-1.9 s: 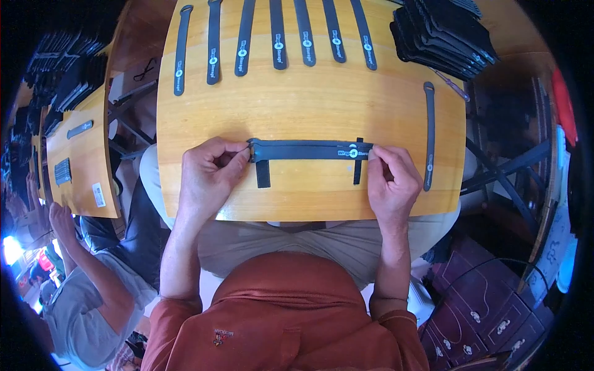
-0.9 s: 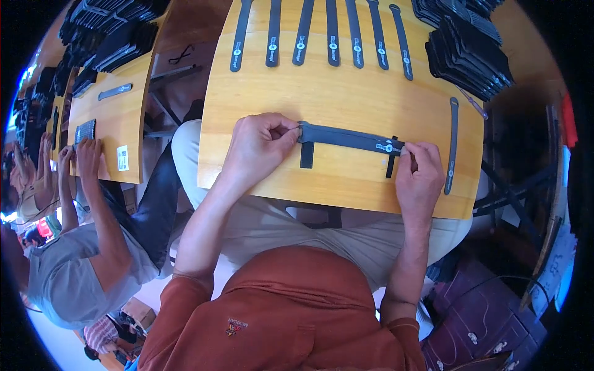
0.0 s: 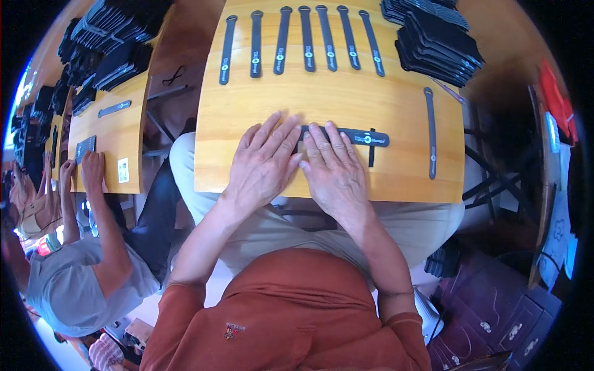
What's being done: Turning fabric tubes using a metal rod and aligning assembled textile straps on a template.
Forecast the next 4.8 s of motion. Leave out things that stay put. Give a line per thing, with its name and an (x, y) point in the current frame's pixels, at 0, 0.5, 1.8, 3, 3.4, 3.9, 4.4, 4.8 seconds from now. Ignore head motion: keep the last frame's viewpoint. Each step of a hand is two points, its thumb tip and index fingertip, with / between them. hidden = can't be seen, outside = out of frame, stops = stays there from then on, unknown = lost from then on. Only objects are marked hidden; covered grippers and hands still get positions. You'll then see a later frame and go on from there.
gray strap with logo: (432, 133) (432, 133) (379, 226) (333, 146) stops
left hand: (290, 151)/(291, 128) (286, 166)/(287, 129) (386, 215)/(383, 224) (280, 142)/(282, 140) stops
right hand: (303, 165)/(310, 136) (365, 163)/(378, 137) (384, 250)/(385, 246) (385, 153)/(385, 145) (389, 144)/(389, 139) stops

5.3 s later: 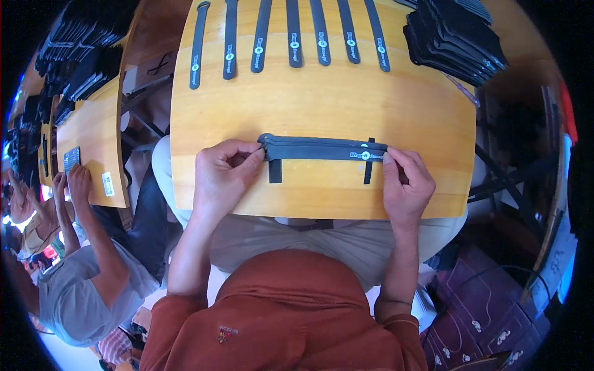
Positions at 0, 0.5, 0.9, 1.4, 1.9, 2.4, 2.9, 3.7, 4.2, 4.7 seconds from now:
right hand: (388, 156)/(390, 150) (388, 158)/(389, 151) (388, 159)/(389, 151) (389, 159)/(389, 154) (388, 160)/(389, 153) (389, 158)/(390, 151) (389, 158)/(389, 151) (390, 163)/(390, 152) (294, 182)/(307, 148) (350, 178)/(365, 151)

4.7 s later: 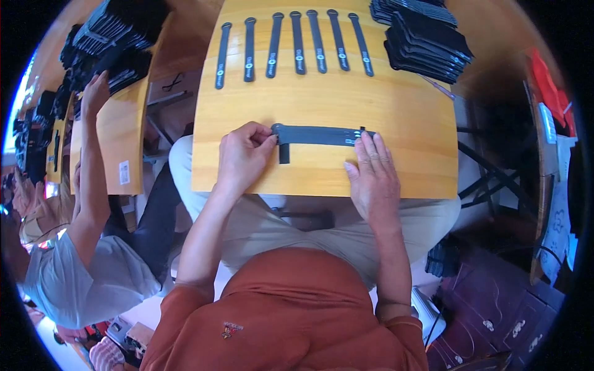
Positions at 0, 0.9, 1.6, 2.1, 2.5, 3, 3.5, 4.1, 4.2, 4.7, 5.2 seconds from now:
gray strap with logo: (362, 43) (362, 43) (362, 43) (362, 43) (360, 40) (380, 72) (411, 157) (381, 217) (363, 218) (334, 198) (329, 153)
left hand: (270, 139)/(266, 137) (295, 158)/(291, 134) (319, 173)/(306, 135) (286, 171)/(283, 138) (284, 171)/(278, 138) (283, 172)/(278, 142) (285, 188)/(280, 171) (392, 215)/(396, 215) (379, 202)/(385, 204) (297, 178)/(298, 174) (275, 151)/(277, 149)
right hand: (346, 167)/(357, 142) (350, 163)/(358, 141) (345, 159)/(355, 137) (323, 165)/(328, 139) (365, 93)/(370, 81) (383, 116)/(385, 109) (402, 202)/(406, 196) (368, 253)/(367, 250) (364, 253)/(364, 248) (382, 211)/(387, 202) (384, 161)/(385, 154)

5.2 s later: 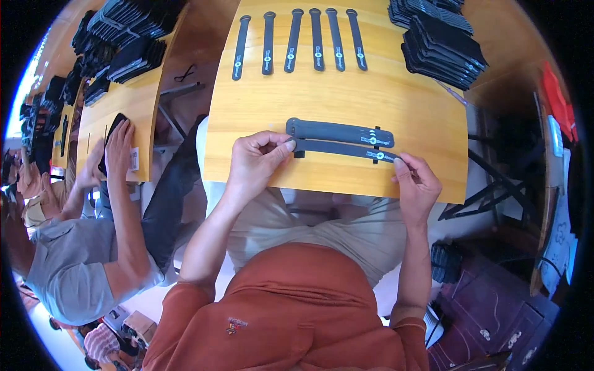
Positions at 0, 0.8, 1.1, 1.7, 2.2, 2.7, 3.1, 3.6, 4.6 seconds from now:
gray strap with logo: (345, 149) (340, 137) stops
right hand: (398, 162)/(399, 155) (395, 147)/(396, 143) (394, 147)/(396, 143) (392, 148)/(395, 145) (394, 149)/(396, 144) (392, 150)/(394, 146) stops

